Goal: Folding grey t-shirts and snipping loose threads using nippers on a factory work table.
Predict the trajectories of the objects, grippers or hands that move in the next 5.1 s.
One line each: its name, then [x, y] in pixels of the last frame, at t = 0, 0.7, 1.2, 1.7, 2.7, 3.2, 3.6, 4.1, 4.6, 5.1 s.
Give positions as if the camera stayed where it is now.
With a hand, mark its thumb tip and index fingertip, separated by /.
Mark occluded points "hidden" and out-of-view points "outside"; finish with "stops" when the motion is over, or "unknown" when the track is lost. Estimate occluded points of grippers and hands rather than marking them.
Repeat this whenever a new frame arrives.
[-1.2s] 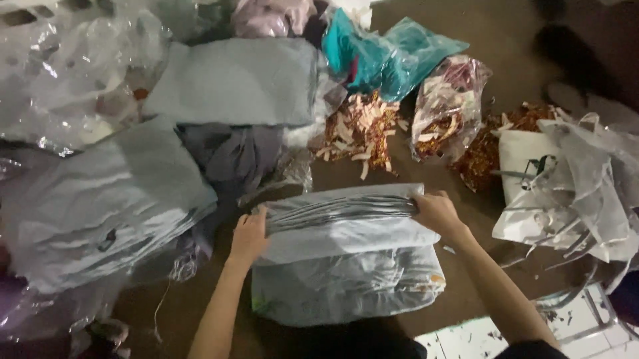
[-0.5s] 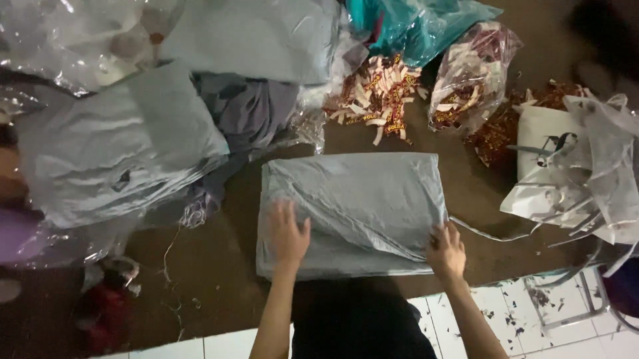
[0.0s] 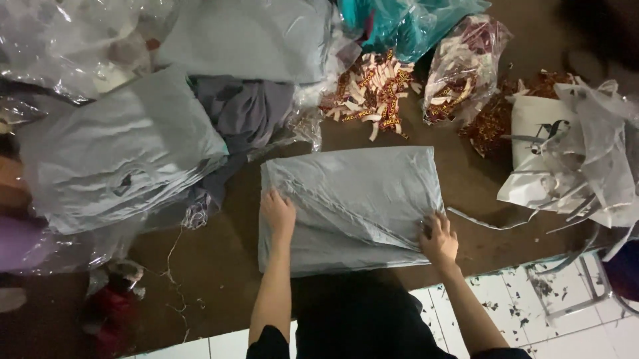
stack of folded grey t-shirts: [352, 209] [352, 207] [351, 208] [351, 208] [418, 184] [380, 187] [365, 201] [341, 199] stops
small dark thread nippers: [426, 229] [428, 228] [427, 230] hidden hidden hidden hidden hidden [434, 227] [391, 251]
left hand: [285, 199]/[272, 187] [271, 217]/[267, 206] [275, 211]/[269, 202] [274, 245]/[260, 250] [327, 254]/[315, 239] [295, 215]/[313, 208] [294, 238]/[275, 239] [262, 225]/[246, 219] [328, 238]/[330, 228] [363, 243]/[363, 241]
right hand: [418, 232]/[428, 216] [420, 231]/[429, 216] [421, 230]/[430, 217] [428, 233]/[445, 223] [510, 190]/[492, 168] [315, 240]/[323, 203] [423, 204]/[437, 191] [427, 210]/[435, 219] [428, 230]/[437, 219] [382, 254]/[391, 243]

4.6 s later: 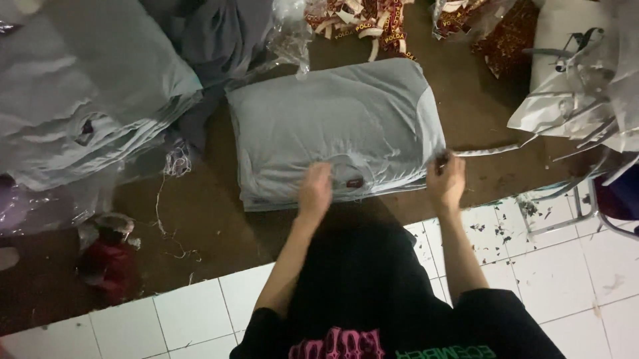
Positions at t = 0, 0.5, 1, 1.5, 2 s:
small dark thread nippers: [440, 163] [394, 190] [376, 188] [381, 185] [378, 180]
left hand: [327, 180]/[328, 169] [363, 182]/[364, 180] [363, 179]/[365, 180] [357, 178]/[361, 178] [353, 173]/[354, 172]
right hand: [433, 165]/[444, 153] [384, 193]/[393, 181] [369, 196]/[379, 190] [374, 190]/[379, 186] [372, 182]/[373, 178]

